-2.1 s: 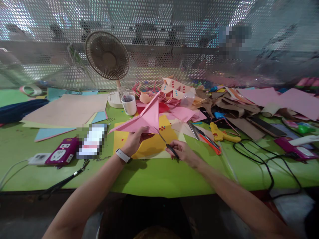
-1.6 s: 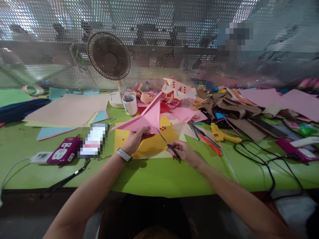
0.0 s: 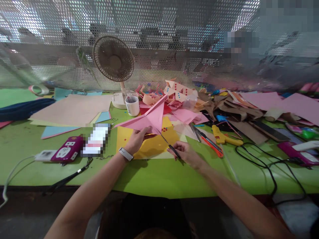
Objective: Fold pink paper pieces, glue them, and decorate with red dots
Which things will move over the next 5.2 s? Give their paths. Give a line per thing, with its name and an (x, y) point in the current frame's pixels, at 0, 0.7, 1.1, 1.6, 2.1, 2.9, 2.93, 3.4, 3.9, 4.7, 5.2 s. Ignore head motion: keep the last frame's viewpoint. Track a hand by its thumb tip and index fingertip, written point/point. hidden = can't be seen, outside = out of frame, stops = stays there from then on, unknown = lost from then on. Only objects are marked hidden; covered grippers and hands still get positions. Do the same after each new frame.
folded pink paper: (151, 120) (152, 121) (152, 122) (155, 123) (156, 124) (157, 126) (157, 126) (159, 128) stops
left hand: (152, 126)/(150, 131) (154, 128)/(152, 132) (154, 128)/(153, 133) (155, 130)/(155, 134) (158, 132)/(158, 135) (161, 134)/(160, 139) (161, 134)/(160, 139) (162, 136)/(162, 139) (162, 138)/(162, 143) stops

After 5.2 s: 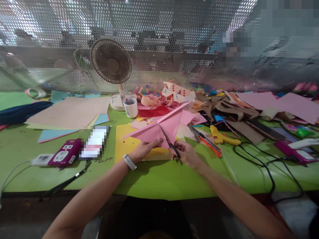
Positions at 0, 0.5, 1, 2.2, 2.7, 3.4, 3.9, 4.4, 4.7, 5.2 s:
folded pink paper: (159, 129) (159, 129) (159, 129) (155, 125) (149, 121) (158, 153) (156, 158) stops
black-handled scissors: (170, 143) (170, 143) (170, 143) (168, 144) (189, 137) (187, 141) stops
left hand: (163, 140)/(163, 144) (162, 139)/(162, 145) (163, 140)/(162, 146) (156, 134)/(157, 137) (151, 127)/(150, 127) (153, 156)/(156, 158) (151, 154)/(154, 145) (155, 161)/(157, 148) (154, 161)/(156, 148) (153, 160)/(152, 154)
right hand: (166, 150)/(174, 152) (166, 150)/(173, 151) (166, 151)/(174, 152) (167, 150)/(170, 152) (186, 139)/(192, 143) (174, 154)/(166, 147) (169, 159)/(164, 157) (161, 152)/(163, 155) (160, 153)/(163, 157) (160, 149)/(163, 152)

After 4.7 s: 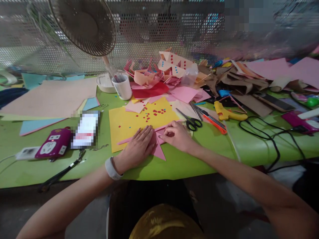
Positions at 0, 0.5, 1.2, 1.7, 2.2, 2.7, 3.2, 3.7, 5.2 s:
left hand: (154, 144)/(154, 130) (153, 143)/(151, 137) (151, 145)/(154, 139) (151, 147)/(156, 141) (152, 147)/(157, 141) (151, 147)/(156, 142) (151, 147)/(156, 141) (154, 151)/(156, 143) (159, 158)/(155, 153)
right hand: (160, 136)/(163, 139) (160, 131)/(163, 134) (153, 131)/(160, 132) (153, 133)/(159, 134) (154, 134)/(158, 134) (155, 133)/(159, 135) (153, 133)/(158, 135) (162, 129)/(161, 130) (162, 159)/(158, 136)

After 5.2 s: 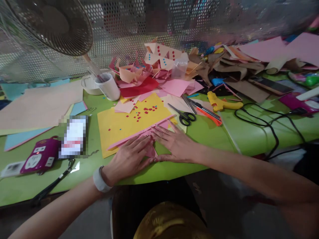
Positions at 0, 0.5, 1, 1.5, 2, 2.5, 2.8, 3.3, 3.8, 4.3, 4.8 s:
folded pink paper: (151, 137) (154, 135) (153, 134) (155, 135) (155, 136) (152, 141) (151, 141) (147, 143) (143, 143) (143, 141) (147, 138)
left hand: (152, 159)/(148, 154) (154, 161)/(155, 151) (155, 162)/(157, 148) (154, 162)/(156, 151) (163, 141)/(147, 155) (152, 135)/(144, 150) (146, 154)/(143, 131) (145, 164)/(143, 132) (145, 165)/(143, 131) (139, 157)/(149, 145) (145, 170)/(150, 144)
right hand: (155, 160)/(151, 135) (165, 147)/(161, 133) (156, 142)/(168, 142) (167, 136)/(176, 137) (159, 141)/(170, 140) (160, 141)/(170, 141) (160, 150)/(173, 149) (155, 150)/(163, 149) (146, 142)/(153, 147) (146, 140)/(152, 144) (154, 140)/(155, 139)

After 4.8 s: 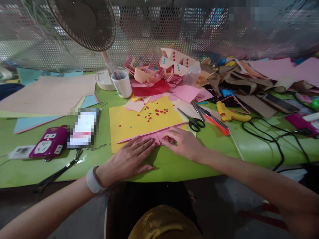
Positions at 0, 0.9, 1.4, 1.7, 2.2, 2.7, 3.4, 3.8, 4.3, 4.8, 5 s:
left hand: (152, 169)/(159, 144) (152, 168)/(159, 145) (153, 168)/(158, 145) (152, 168)/(157, 145) (153, 169)/(158, 145) (154, 169)/(156, 147) (139, 164)/(143, 150) (164, 149)/(147, 156) (164, 148)/(147, 155) (144, 154)/(125, 160) (141, 148)/(123, 157)
right hand: (162, 141)/(163, 140) (166, 141)/(162, 142) (166, 141)/(163, 142) (166, 141)/(163, 141) (165, 142)/(166, 143) (158, 147)/(169, 148) (159, 148)/(169, 150) (160, 148)/(167, 151) (160, 148)/(167, 151) (157, 151)/(168, 150) (158, 144)/(168, 146)

